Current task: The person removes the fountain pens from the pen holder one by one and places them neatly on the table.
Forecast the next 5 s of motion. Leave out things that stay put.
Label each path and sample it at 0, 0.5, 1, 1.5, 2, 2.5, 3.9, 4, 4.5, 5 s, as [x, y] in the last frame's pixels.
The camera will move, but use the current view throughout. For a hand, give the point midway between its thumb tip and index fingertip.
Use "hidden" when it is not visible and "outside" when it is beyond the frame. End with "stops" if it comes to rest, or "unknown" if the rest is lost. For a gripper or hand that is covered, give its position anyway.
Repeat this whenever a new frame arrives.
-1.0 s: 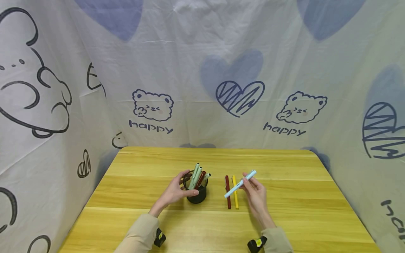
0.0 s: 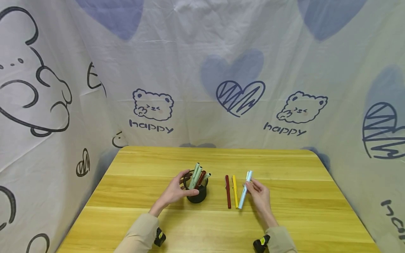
right hand: [243, 177] [243, 180] [241, 181] [240, 185] [240, 185] [240, 185] [240, 185] [240, 185] [240, 184] [240, 180]

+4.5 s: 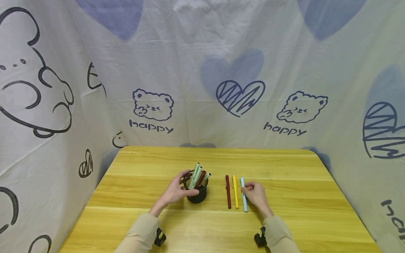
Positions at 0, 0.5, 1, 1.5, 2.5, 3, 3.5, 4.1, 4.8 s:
right hand: [240, 184] [240, 180] [226, 177] [214, 177] [210, 178] [210, 178] [210, 178] [209, 175] [205, 174]

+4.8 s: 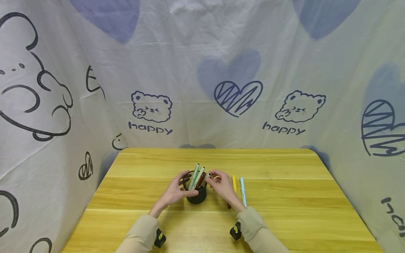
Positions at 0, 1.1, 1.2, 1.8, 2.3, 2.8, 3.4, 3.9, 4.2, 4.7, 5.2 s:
pale green fountain pen: [205, 181] [214, 175] [216, 173] [227, 172] [232, 173] [240, 175] [247, 177] [249, 178] [249, 180] [251, 183] [253, 187]
right hand: [205, 174] [220, 166] [222, 165] [233, 162] [236, 163] [237, 164] [244, 164] [245, 166] [246, 167] [248, 171] [247, 176]

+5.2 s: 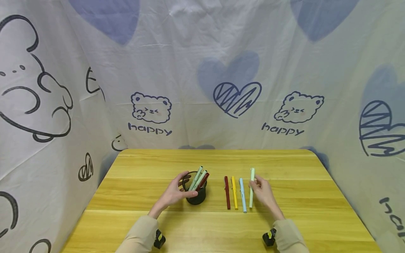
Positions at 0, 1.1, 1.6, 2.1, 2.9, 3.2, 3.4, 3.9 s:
pale green fountain pen: [252, 188] [252, 198] stops
right hand: [247, 177] [247, 185] [247, 185] [247, 184] [239, 180] [221, 177] [214, 175] [208, 175]

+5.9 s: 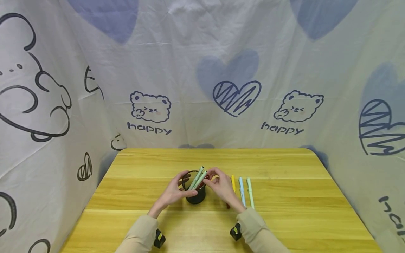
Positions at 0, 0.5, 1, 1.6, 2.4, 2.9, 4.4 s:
dark red fountain pen: [201, 186] [201, 186] [202, 184] [207, 181] [215, 180] [223, 181] [255, 188]
right hand: [203, 175] [201, 177] [204, 175] [213, 171] [223, 168] [227, 172] [251, 175]

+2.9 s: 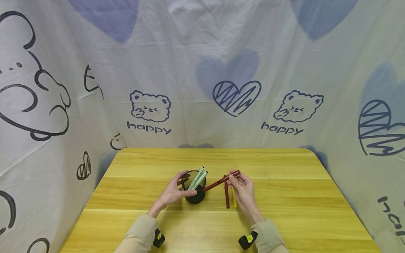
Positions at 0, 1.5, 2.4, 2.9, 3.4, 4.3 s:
dark red fountain pen: [222, 181] [255, 188] [261, 191] [262, 194] stops
right hand: [227, 171] [251, 175] [257, 178] [257, 181] [255, 184] [253, 185]

